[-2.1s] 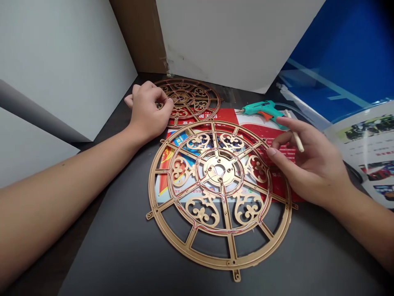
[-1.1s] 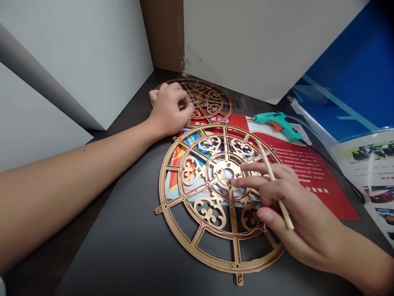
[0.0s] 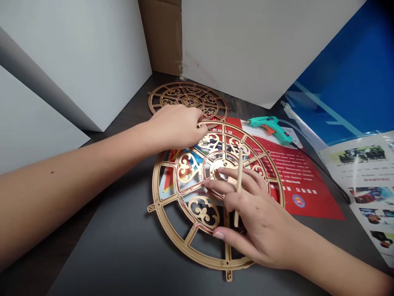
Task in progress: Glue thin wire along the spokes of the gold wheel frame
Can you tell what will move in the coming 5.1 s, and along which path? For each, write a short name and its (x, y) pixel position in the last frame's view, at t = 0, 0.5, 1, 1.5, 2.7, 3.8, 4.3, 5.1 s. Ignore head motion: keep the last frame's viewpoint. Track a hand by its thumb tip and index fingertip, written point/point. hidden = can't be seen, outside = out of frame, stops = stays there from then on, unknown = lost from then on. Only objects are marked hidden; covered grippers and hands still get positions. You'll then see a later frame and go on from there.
gold wheel frame: (222, 171) (226, 173) (229, 174) (228, 177) stops
thin wooden stick: (239, 187) (236, 181) (244, 184) (287, 178) (286, 147) (350, 135) (354, 134) (325, 140)
left hand: (204, 127)/(195, 129) (207, 126)/(200, 129) (209, 123)/(201, 130) (210, 127)/(201, 133) (219, 132)/(209, 133) (233, 214)/(256, 185) (222, 164)/(221, 155) (187, 107)/(187, 113)
right hand: (214, 228)/(221, 216) (209, 228)/(222, 211) (216, 225)/(229, 214) (236, 206)/(245, 193) (261, 168)/(264, 161) (306, 144)/(311, 143) (308, 144)/(311, 144) (306, 138)/(303, 159)

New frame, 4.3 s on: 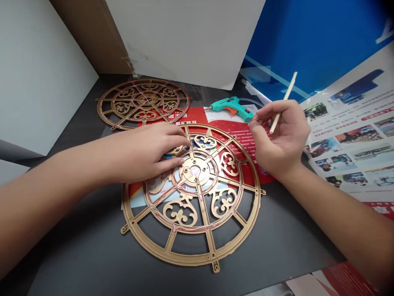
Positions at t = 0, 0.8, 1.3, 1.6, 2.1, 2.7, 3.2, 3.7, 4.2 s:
gold wheel frame: (196, 171) (196, 171) (196, 171) (196, 171) (196, 171) (196, 171) (195, 170) (200, 166) (201, 159)
thin wooden stick: (284, 102) (269, 112) hidden hidden hidden hidden hidden hidden hidden
left hand: (186, 160)/(188, 150) (139, 110)/(143, 115) (144, 112)/(145, 117) (144, 112)/(146, 118) (145, 112)/(148, 119) (147, 113)/(147, 120) (149, 115)/(149, 121) (142, 112)/(149, 120) (147, 121)/(150, 123)
right hand: (254, 120)/(255, 120) (253, 114)/(258, 135) (247, 120)/(246, 108) (244, 121)/(244, 111) (248, 119)/(249, 107) (231, 137)/(225, 135) (233, 141)/(227, 137) (240, 135)/(238, 134) (243, 131)/(242, 126)

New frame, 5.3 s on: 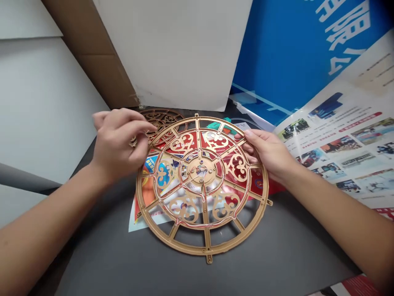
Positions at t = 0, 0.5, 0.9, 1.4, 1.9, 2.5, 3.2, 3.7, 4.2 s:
gold wheel frame: (201, 171) (206, 166) (207, 167) (207, 168) (207, 170) (208, 169) (211, 167) (212, 163) (211, 161)
left hand: (150, 134)/(156, 135) (192, 174)/(195, 175) (197, 176)/(198, 178) (193, 174)/(203, 182) (184, 170)/(199, 179) (165, 134)/(167, 133) (171, 168)/(171, 145) (185, 168)/(174, 147) (180, 161)/(181, 167)
right hand: (239, 129)/(237, 140) (243, 124)/(242, 138) (244, 124)/(242, 137) (245, 123)/(241, 135) (244, 126)/(241, 136) (247, 123)/(247, 137) (252, 124)/(247, 132) (253, 120)/(250, 130) (254, 120)/(255, 133)

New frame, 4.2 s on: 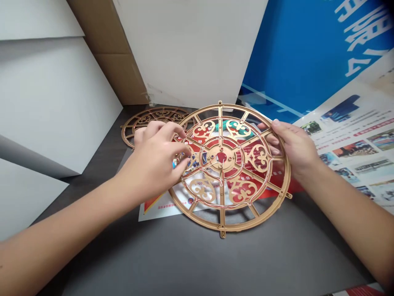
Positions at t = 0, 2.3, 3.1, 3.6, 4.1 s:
left hand: (189, 157)/(189, 162) (183, 163)/(180, 173) (187, 171)/(181, 181) (187, 151)/(184, 160) (180, 158)/(168, 168)

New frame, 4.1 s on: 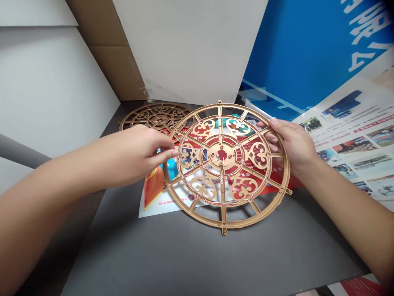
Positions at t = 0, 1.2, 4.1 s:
left hand: (179, 155)/(167, 165) (165, 205)/(177, 198) unknown
right hand: (263, 117)/(263, 130) (274, 113)/(266, 121) (268, 116)/(261, 125)

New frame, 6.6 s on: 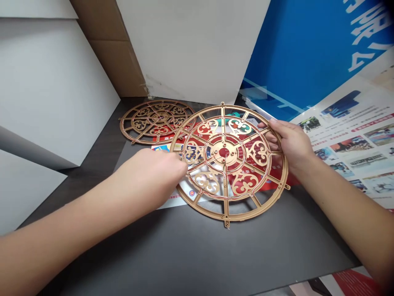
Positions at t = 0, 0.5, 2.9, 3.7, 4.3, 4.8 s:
gold wheel frame: (223, 152) (226, 152) (230, 142) (234, 150) (238, 153) (240, 157)
right hand: (264, 118)/(261, 128) (266, 120)/(260, 128) (280, 109)/(273, 119) (271, 113)/(267, 123) (275, 117)/(268, 124) (274, 118)/(266, 125)

